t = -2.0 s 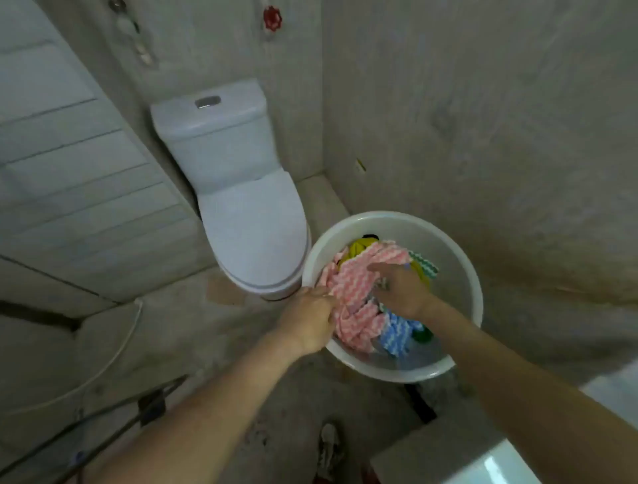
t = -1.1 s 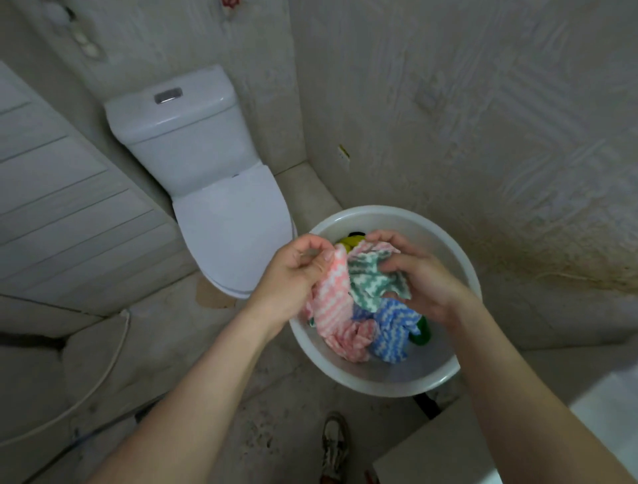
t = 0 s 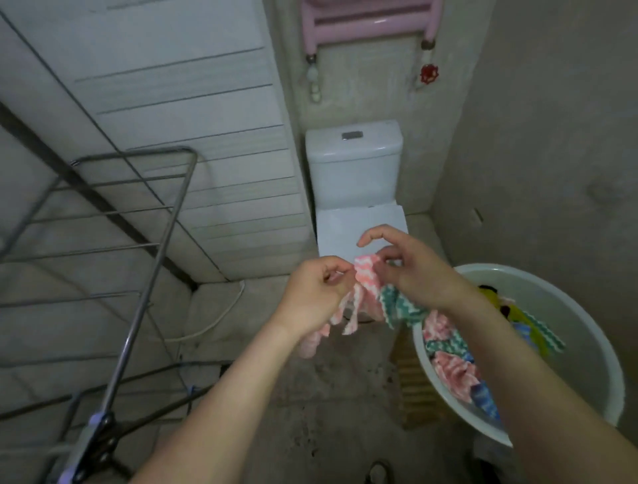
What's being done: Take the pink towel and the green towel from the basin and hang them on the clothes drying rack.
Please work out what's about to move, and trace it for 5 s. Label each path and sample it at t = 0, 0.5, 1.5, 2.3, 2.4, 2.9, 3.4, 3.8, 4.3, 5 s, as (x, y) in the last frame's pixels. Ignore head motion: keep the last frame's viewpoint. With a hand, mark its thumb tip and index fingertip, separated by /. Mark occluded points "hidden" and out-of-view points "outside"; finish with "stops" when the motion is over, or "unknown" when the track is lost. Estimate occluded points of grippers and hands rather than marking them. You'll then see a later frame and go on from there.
pink zigzag towel: (324, 327) (78, 421) outside (36, 456) (44, 454) (26, 466) outside stops
pink zigzag towel: (366, 287) (131, 399) outside (74, 476) (81, 477) (21, 479) outside outside outside (74, 335)
green zigzag towel: (401, 307) (185, 380) (85, 463) (115, 443) (116, 443) (76, 451) (10, 438) (1, 345) (36, 322) (155, 329)
left hand: (354, 273)/(360, 276) (106, 336)/(102, 307) outside (22, 448)/(31, 437) (30, 443)/(35, 433) (6, 435)/(8, 419) outside outside outside (28, 338)/(29, 329)
right hand: (375, 266)/(361, 253) (103, 362)/(104, 350) (22, 438)/(44, 442) (52, 447)/(59, 450) (60, 443)/(71, 445) (20, 432)/(30, 441) outside outside outside (116, 311)/(131, 320)

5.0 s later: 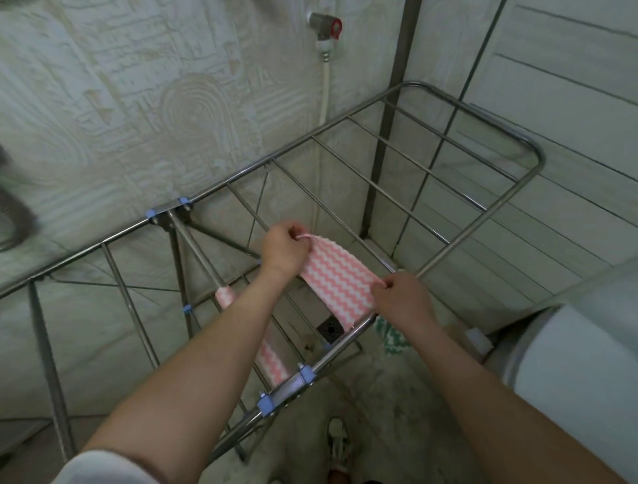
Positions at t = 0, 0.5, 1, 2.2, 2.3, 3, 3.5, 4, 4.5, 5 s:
pink zigzag towel: (339, 279) (317, 282) (310, 287) (328, 300) stops
green zigzag towel: (392, 336) (372, 343) (382, 342) (378, 296) (382, 289) (357, 277) (364, 243) (354, 272) (356, 255) (376, 251)
left hand: (303, 239)/(308, 232) (285, 263)/(279, 253) (292, 236)/(279, 261) (346, 279)/(354, 273) (369, 298)/(371, 289) (355, 262)/(359, 256) (361, 196)/(371, 175) (389, 220)/(397, 204) (354, 210)/(368, 196) (371, 207)/(382, 203)
right hand: (376, 284)/(378, 303) (329, 304)/(336, 302) (341, 312)/(364, 313) (391, 279)/(381, 252) (388, 274)/(376, 249) (371, 270)/(370, 258) (406, 239)/(406, 227) (383, 256)/(385, 250) (390, 260)/(386, 235) (408, 251)/(408, 258)

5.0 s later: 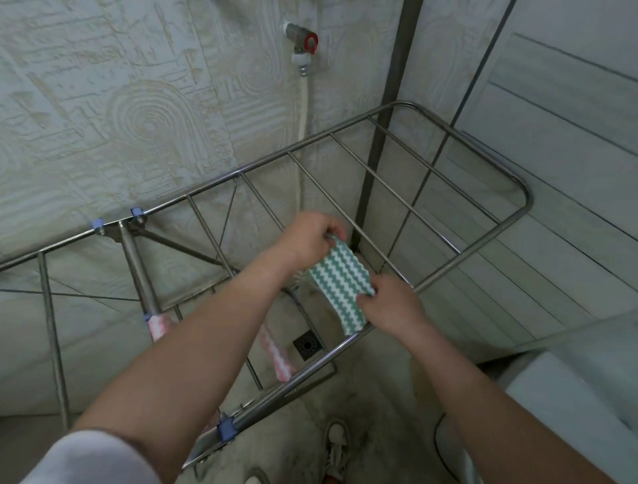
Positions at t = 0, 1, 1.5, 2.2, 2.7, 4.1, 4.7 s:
green zigzag towel: (341, 282) (325, 291) stops
left hand: (329, 241)/(342, 238) (330, 280)/(302, 238) (347, 301)/(315, 250) (392, 363)/(416, 371) outside outside outside
right hand: (362, 295)/(363, 302) (329, 310)/(339, 299) (338, 311)/(340, 304) (434, 401)/(425, 389) outside outside outside

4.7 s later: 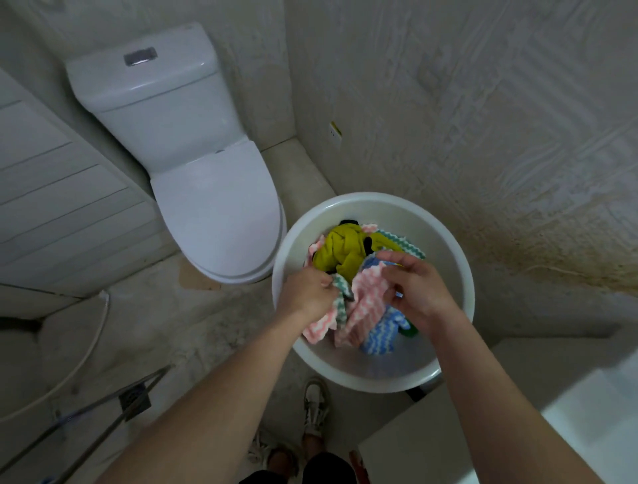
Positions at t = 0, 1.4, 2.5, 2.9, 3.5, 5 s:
pink zigzag towel: (321, 321) outside outside outside outside outside
pink zigzag towel: (366, 302) hidden outside outside hidden hidden
green zigzag towel: (341, 297) outside outside outside outside hidden
left hand: (335, 287)/(331, 294) outside unknown
right hand: (382, 275)/(375, 258) outside outside outside outside outside

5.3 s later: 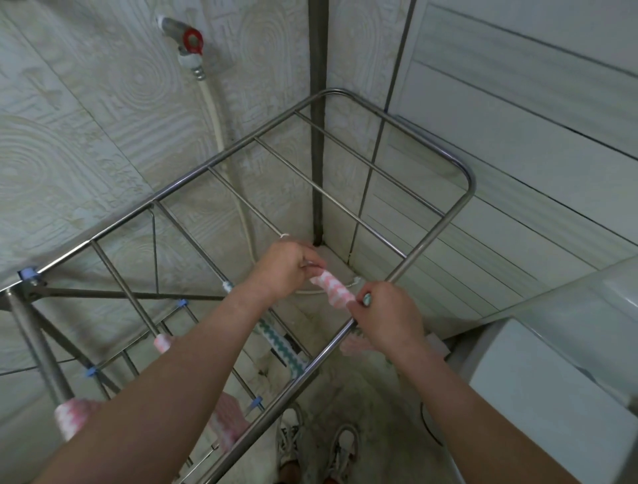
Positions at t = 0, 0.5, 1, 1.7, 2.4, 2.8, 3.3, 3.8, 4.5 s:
pink zigzag towel: (334, 288) (330, 272) stops
pink zigzag towel: (355, 344) (387, 353) (353, 343) (199, 348) (310, 259) (346, 193) (384, 213) (362, 234) (365, 225)
green zigzag towel: (367, 298) (437, 343) (461, 315) (305, 347) (432, 295) (447, 258) (432, 217) (419, 226) (441, 282)
left hand: (322, 268)/(324, 262) (403, 364)/(413, 321) (334, 311)/(360, 351) (182, 377)/(174, 377) (272, 178)/(286, 179) (293, 146)/(305, 147) (353, 160)/(350, 170) (314, 184)/(317, 176) (326, 190)/(326, 182)
right hand: (348, 296)/(355, 303) (433, 279)/(421, 276) (490, 292)/(489, 274) (271, 267)/(260, 282) (348, 266)/(344, 247) (386, 212)/(399, 230) (416, 217)/(420, 227) (403, 225)/(400, 219) (390, 238)/(401, 240)

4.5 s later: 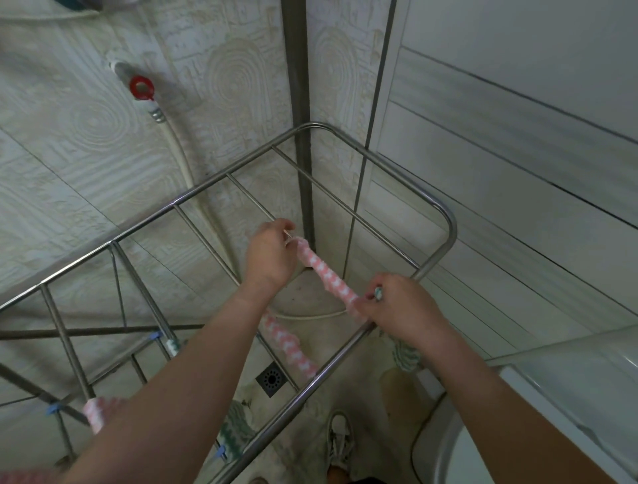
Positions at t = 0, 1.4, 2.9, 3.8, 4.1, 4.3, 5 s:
pink zigzag towel: (329, 278) (344, 295) stops
green zigzag towel: (405, 354) (351, 285) (372, 225) (379, 244) (376, 234) (384, 248) (386, 243)
left hand: (291, 238)/(292, 228) (352, 226)/(340, 257) (327, 179)/(336, 179) (345, 199)/(339, 189) (349, 212)/(343, 207) (361, 208)/(357, 199) (367, 230)/(357, 209)
right hand: (352, 298)/(365, 300) (365, 285)/(372, 278) (399, 225)/(396, 237) (400, 242)/(402, 241) (405, 255)/(408, 251) (401, 254)/(407, 246) (411, 254)/(411, 261)

